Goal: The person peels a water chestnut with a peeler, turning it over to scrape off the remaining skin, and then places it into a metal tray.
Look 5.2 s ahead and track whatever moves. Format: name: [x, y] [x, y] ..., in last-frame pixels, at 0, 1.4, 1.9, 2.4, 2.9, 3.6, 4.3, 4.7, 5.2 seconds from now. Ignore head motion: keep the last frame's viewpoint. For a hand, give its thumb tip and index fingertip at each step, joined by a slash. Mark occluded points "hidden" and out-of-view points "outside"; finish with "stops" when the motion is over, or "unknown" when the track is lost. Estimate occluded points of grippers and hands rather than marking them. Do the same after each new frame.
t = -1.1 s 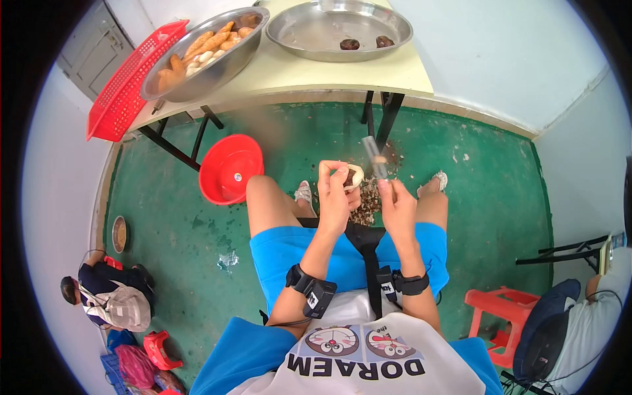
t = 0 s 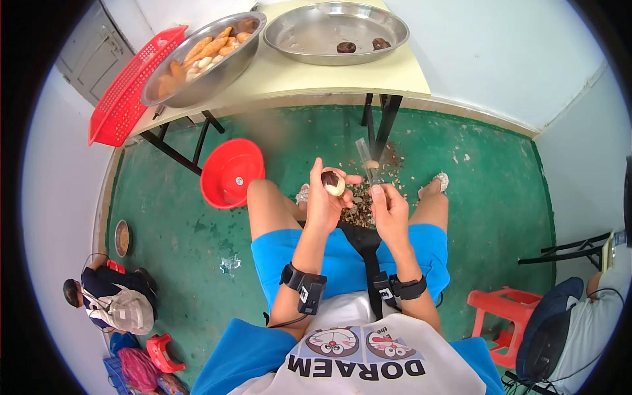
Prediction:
metal peeler: [369, 165] [336, 186] [341, 175] [343, 175] [349, 173] [348, 172] [343, 177] [337, 176] [374, 161]
left hand: [317, 159]/[340, 169] [312, 165]/[333, 171] [320, 166]/[332, 174] [323, 165]/[329, 176] [315, 162]/[337, 172] [324, 167]/[332, 174] [320, 165]/[338, 167] [312, 165]/[321, 171] [322, 164]/[327, 170]
right hand: [375, 187]/[372, 197] [351, 205]/[359, 203] [352, 199]/[358, 204] [355, 191]/[345, 207] [360, 193]/[365, 196] [355, 195]/[361, 199] [356, 197]/[364, 198] [348, 197]/[356, 202] [379, 181]/[378, 197]

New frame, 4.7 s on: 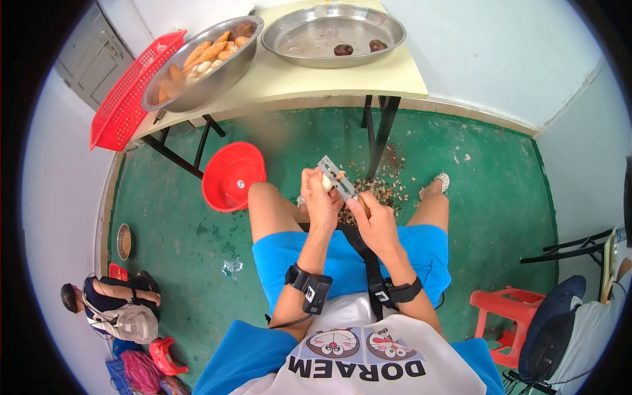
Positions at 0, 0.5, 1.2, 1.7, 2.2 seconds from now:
metal peeler: [339, 180] [375, 164] [374, 168] [346, 176] [339, 179]
left hand: [314, 169]/[323, 175] [324, 169]/[329, 175] [319, 170]/[326, 173] [317, 166]/[338, 177] [315, 168]/[326, 173]
right hand: [351, 201]/[359, 206] [380, 185]/[379, 200] [378, 186]/[381, 200] [359, 197]/[365, 203] [351, 200]/[358, 206]

